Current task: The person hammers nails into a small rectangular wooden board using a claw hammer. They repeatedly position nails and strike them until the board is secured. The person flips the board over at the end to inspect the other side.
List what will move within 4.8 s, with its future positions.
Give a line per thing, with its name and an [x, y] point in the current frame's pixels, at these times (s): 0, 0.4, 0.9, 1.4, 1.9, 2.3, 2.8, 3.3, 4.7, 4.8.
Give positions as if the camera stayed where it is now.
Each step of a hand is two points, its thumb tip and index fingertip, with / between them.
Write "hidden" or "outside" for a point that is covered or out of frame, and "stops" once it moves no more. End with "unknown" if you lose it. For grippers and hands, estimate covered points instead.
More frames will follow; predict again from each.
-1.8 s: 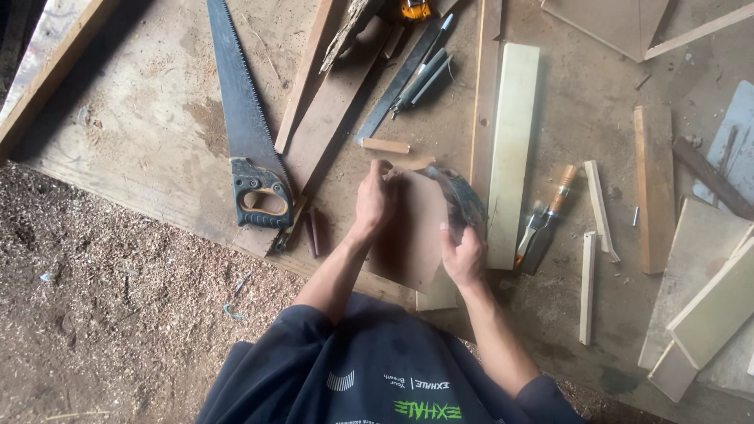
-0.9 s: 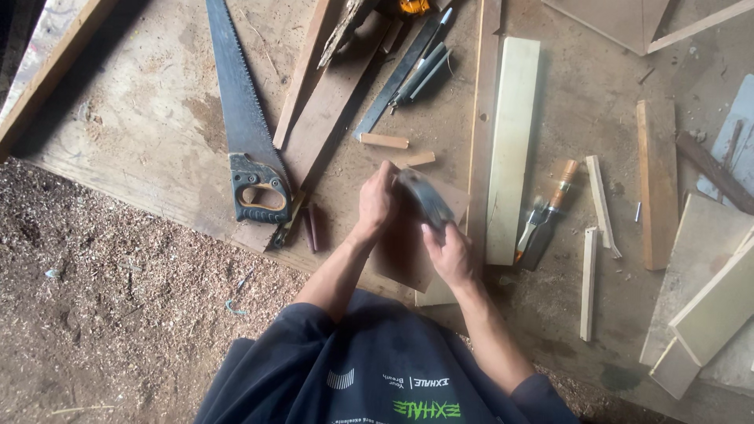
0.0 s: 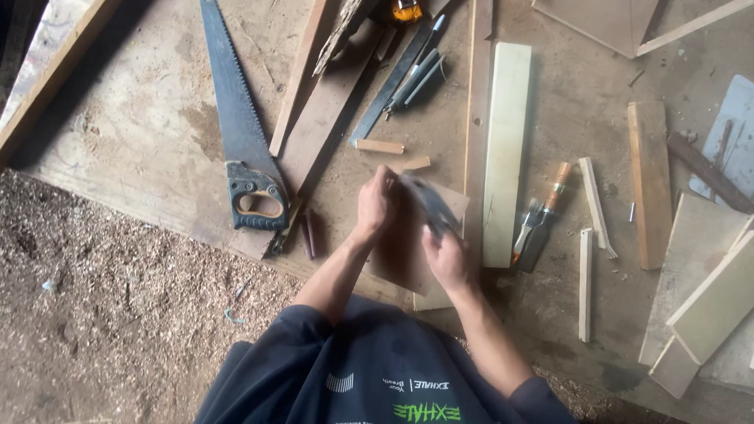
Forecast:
claw hammer: [436, 214] [426, 212] [474, 231] [487, 243] [487, 241] [483, 231] [475, 225] [477, 224] [451, 214] [444, 213]
short wooden block: [411, 165] [411, 165] [411, 165] [411, 165] [388, 188] [389, 190] hidden hidden hidden hidden
left hand: [393, 181]/[392, 176] [394, 179]/[390, 175] [399, 179]/[391, 163] [409, 172]/[410, 161] [380, 195]/[385, 183] [379, 194]/[387, 186] [379, 190]/[391, 177] [405, 193]/[393, 174] [404, 188]/[395, 165] [405, 187]/[396, 164]
right hand: [426, 227]/[430, 218] [421, 227]/[433, 229] [439, 234]/[455, 242] [454, 246]/[467, 253] [453, 247]/[467, 254] [451, 240]/[468, 242] [448, 233]/[465, 236] [449, 232]/[468, 239] [440, 228]/[444, 218] [435, 228]/[438, 224]

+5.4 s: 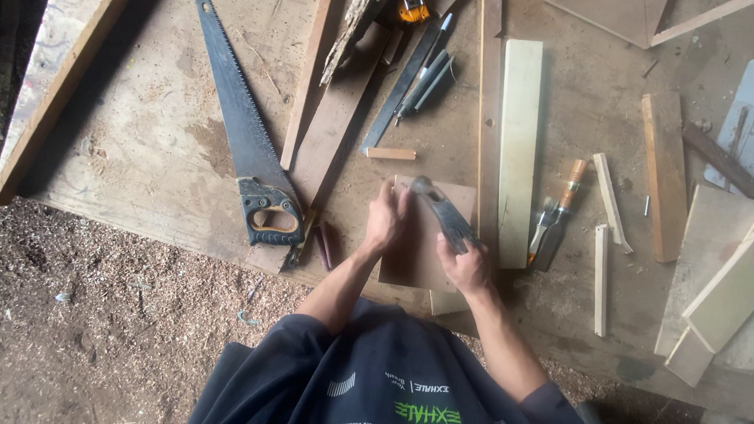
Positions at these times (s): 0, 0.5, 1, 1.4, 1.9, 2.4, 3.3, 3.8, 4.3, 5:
claw hammer: [450, 221] [435, 217] [444, 219] [452, 217] [456, 219] [438, 222] [461, 220] [440, 216] [458, 217] [457, 219]
right hand: [442, 237]/[444, 230] [435, 239]/[443, 234] [436, 232]/[441, 227] [446, 231]/[452, 229] [455, 232]/[460, 223] [445, 234]/[452, 226] [452, 234]/[452, 227] [443, 234]/[445, 220] [449, 231]/[450, 217] [450, 236]/[451, 233]

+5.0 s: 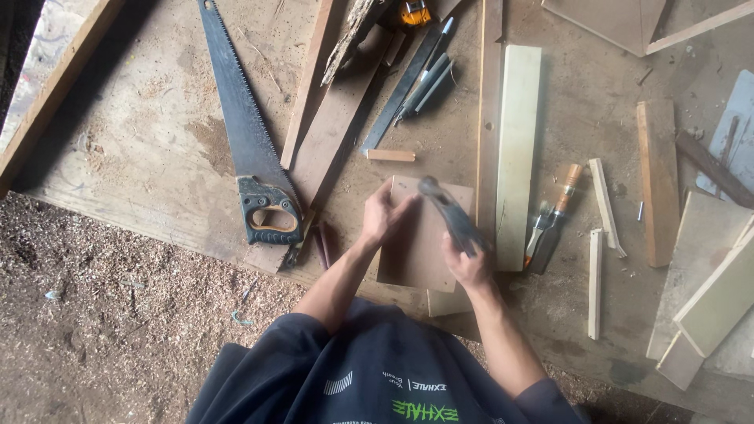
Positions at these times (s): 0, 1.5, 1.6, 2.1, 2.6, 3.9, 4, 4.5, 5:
claw hammer: [455, 219] [445, 231] [446, 230] [449, 231] [449, 231] [452, 230] [452, 220] [442, 226] [441, 217]
right hand: [448, 236]/[449, 232] [434, 236]/[438, 252] [440, 233]/[441, 247] [437, 234]/[439, 248] [436, 231]/[439, 248] [438, 236]/[441, 251] [437, 235]/[441, 242] [445, 233]/[450, 229] [447, 223]/[452, 213]

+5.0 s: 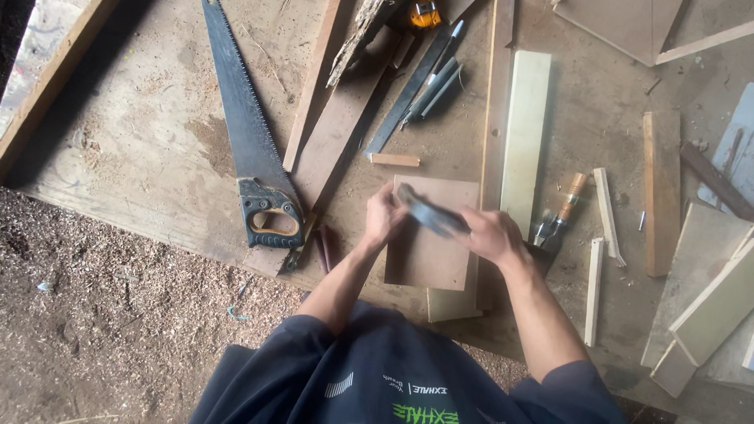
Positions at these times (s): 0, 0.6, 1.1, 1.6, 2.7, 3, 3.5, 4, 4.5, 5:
claw hammer: [445, 220] [462, 226] [445, 221] [454, 221] [451, 233] [440, 234] [444, 232] [455, 228] [442, 234] [450, 221]
right hand: [451, 227]/[456, 217] [450, 235]/[461, 227] [444, 224]/[454, 224] [449, 233]/[453, 223] [443, 238]/[448, 255] [434, 240]/[439, 256] [431, 236]/[438, 258] [437, 229]/[441, 248] [433, 238]/[433, 249] [437, 240]/[444, 235]

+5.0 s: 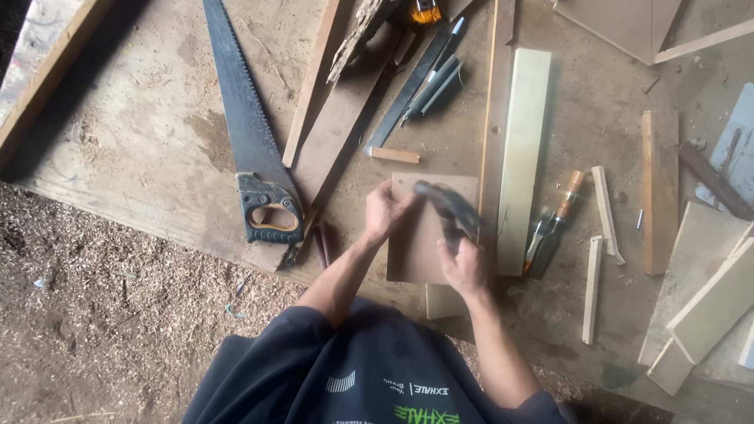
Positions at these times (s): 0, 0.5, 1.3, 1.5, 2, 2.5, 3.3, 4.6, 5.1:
claw hammer: [452, 219] [445, 224] [460, 258] [450, 266] [456, 268] [448, 235] [448, 233] [454, 226] [432, 230]
small rectangular wooden board: [431, 228] [433, 226] [401, 237] [372, 230] [375, 229] [380, 234] [379, 230] [378, 231] [372, 233]
left hand: [417, 192]/[410, 183] [419, 191]/[411, 183] [417, 214]/[411, 197] [401, 212]/[408, 190] [403, 216]/[411, 174] [410, 209]/[409, 186] [414, 204]/[416, 187] [415, 202]/[414, 193] [399, 193]/[413, 188]
right hand: [439, 238]/[446, 233] [436, 241]/[441, 234] [454, 257]/[467, 253] [453, 272]/[463, 261] [456, 282]/[464, 276] [428, 234]/[434, 239] [425, 237]/[435, 247] [441, 238]/[451, 244] [431, 249]/[437, 250]

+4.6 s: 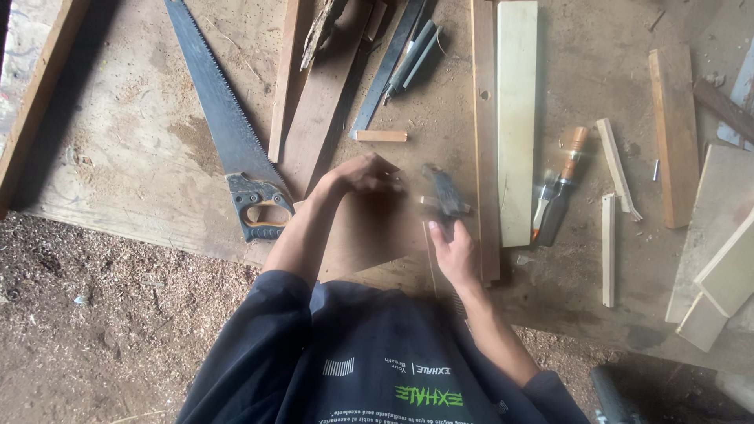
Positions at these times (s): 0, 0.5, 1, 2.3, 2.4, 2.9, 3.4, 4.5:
claw hammer: [445, 210] [421, 217] [428, 215] [421, 209] [427, 213] [433, 210] [426, 218] [449, 222]
left hand: [401, 190]/[401, 180] [386, 182]/[401, 174] [391, 193]/[400, 173] [394, 193]/[399, 166] [394, 193]/[397, 168] [395, 195]/[399, 170] [394, 193]/[400, 168] [391, 202]/[395, 172]
right hand: [432, 224]/[444, 228] [421, 237]/[428, 237] [427, 234]/[438, 232] [426, 231]/[435, 235] [428, 234]/[438, 231] [425, 231]/[430, 230] [429, 234]/[442, 235] [459, 207]/[459, 213]

